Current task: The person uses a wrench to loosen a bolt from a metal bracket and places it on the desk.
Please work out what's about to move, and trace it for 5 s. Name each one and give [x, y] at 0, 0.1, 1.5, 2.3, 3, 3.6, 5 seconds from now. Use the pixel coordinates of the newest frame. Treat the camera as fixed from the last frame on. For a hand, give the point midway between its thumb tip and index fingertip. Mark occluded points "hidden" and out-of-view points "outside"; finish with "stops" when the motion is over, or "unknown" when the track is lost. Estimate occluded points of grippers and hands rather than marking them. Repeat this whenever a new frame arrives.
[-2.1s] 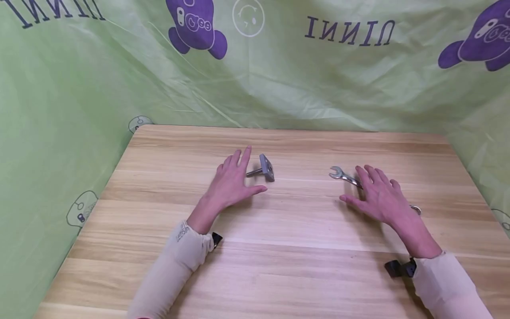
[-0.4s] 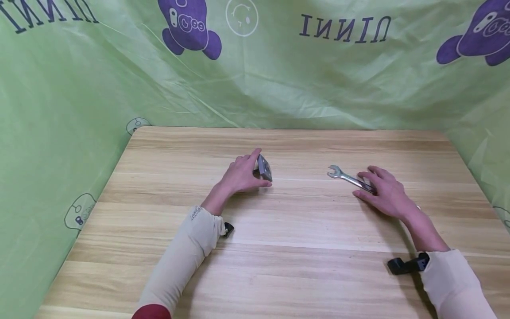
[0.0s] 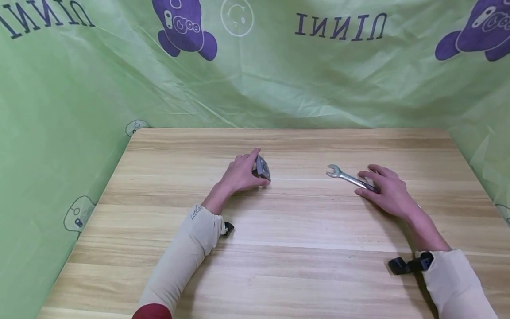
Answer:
silver combination wrench: [374, 188] [374, 188] [375, 188] [374, 189] [374, 188] [374, 189] [330, 172]
right hand: [360, 183] [361, 183] [364, 187] [362, 186] [361, 185] [356, 182] [309, 168]

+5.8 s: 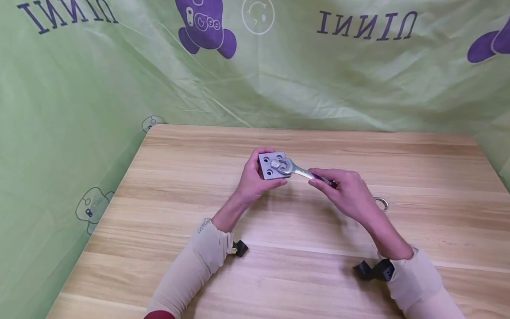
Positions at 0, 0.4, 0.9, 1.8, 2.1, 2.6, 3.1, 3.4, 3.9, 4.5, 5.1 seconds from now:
gray square metal bracket: [273, 166] [273, 165] [273, 166] [283, 189] [287, 204] [285, 205] [273, 167] [272, 167] [279, 172] [287, 199] [285, 224]
silver combination wrench: [332, 183] [330, 184] [322, 189] [335, 189] [337, 194] [343, 190] [340, 182] [326, 185] [328, 185] [337, 191] [335, 203]
silver hex bolt: [275, 164] [274, 163] [276, 164] [286, 187] [289, 203] [287, 203] [274, 165] [274, 165] [281, 170] [289, 196] [286, 222]
left hand: [280, 166] [280, 166] [281, 166] [290, 196] [288, 213] [286, 213] [279, 169] [279, 168] [285, 175] [291, 207] [282, 231]
right hand: [311, 177] [309, 178] [303, 179] [317, 192] [318, 202] [325, 197] [318, 178] [307, 180] [309, 183] [319, 198] [317, 214]

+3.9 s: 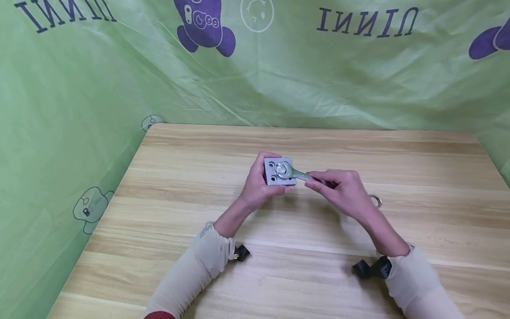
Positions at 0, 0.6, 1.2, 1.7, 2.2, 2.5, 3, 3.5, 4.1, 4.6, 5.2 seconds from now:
gray square metal bracket: [279, 171] [287, 198] [286, 223] [278, 175] [272, 167] [275, 170] [284, 191] [288, 219] [285, 230] [280, 212] [274, 197]
silver combination wrench: [328, 184] [338, 190] [336, 202] [344, 181] [326, 187] [324, 188] [338, 189] [337, 201] [333, 207] [347, 192] [369, 182]
silver hex bolt: [281, 169] [289, 195] [286, 221] [279, 172] [274, 165] [278, 168] [288, 188] [289, 216] [286, 229] [282, 211] [275, 195]
left hand: [285, 174] [291, 206] [282, 230] [284, 180] [279, 170] [282, 173] [291, 198] [288, 228] [283, 237] [280, 221] [276, 204]
right hand: [309, 182] [319, 197] [317, 213] [323, 181] [305, 181] [304, 182] [318, 193] [318, 213] [315, 220] [328, 201] [348, 180]

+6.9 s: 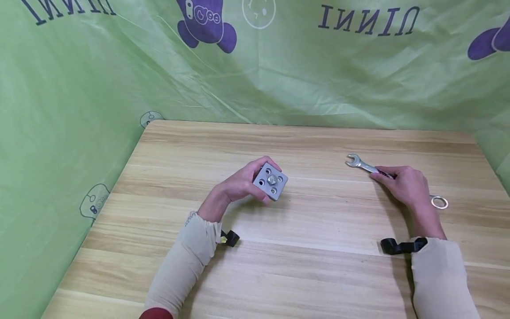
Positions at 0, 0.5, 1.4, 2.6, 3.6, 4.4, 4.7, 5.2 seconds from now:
gray square metal bracket: [270, 182] [269, 179] [268, 178] [274, 170] [283, 176] [284, 179] stops
silver combination wrench: [394, 180] [396, 187] [400, 199] [396, 196] stops
silver hex bolt: [272, 180] [271, 178] [269, 176] [276, 168] [287, 175] [288, 178] stops
left hand: [273, 188] [272, 185] [271, 184] [279, 173] [289, 177] [291, 182] stops
right hand: [377, 171] [381, 177] [386, 187] [306, 164] [287, 177] [286, 180] [289, 181] [290, 184]

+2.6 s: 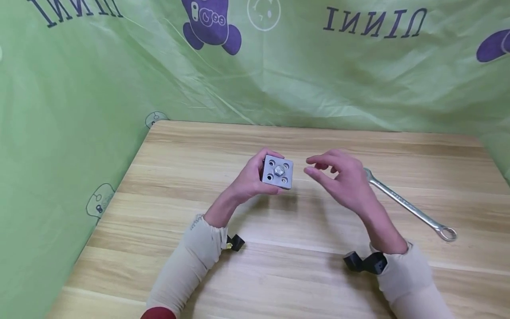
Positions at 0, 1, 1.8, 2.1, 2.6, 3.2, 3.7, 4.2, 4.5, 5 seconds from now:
gray square metal bracket: [277, 172] [286, 179] stops
silver hex bolt: [279, 170] [290, 177] [291, 180] stops
left hand: [282, 176] [293, 180] [294, 185] stops
right hand: [309, 167] [290, 180] [289, 183] [292, 184] [293, 187] [292, 184] [292, 186] [294, 188] [291, 187] [291, 185]

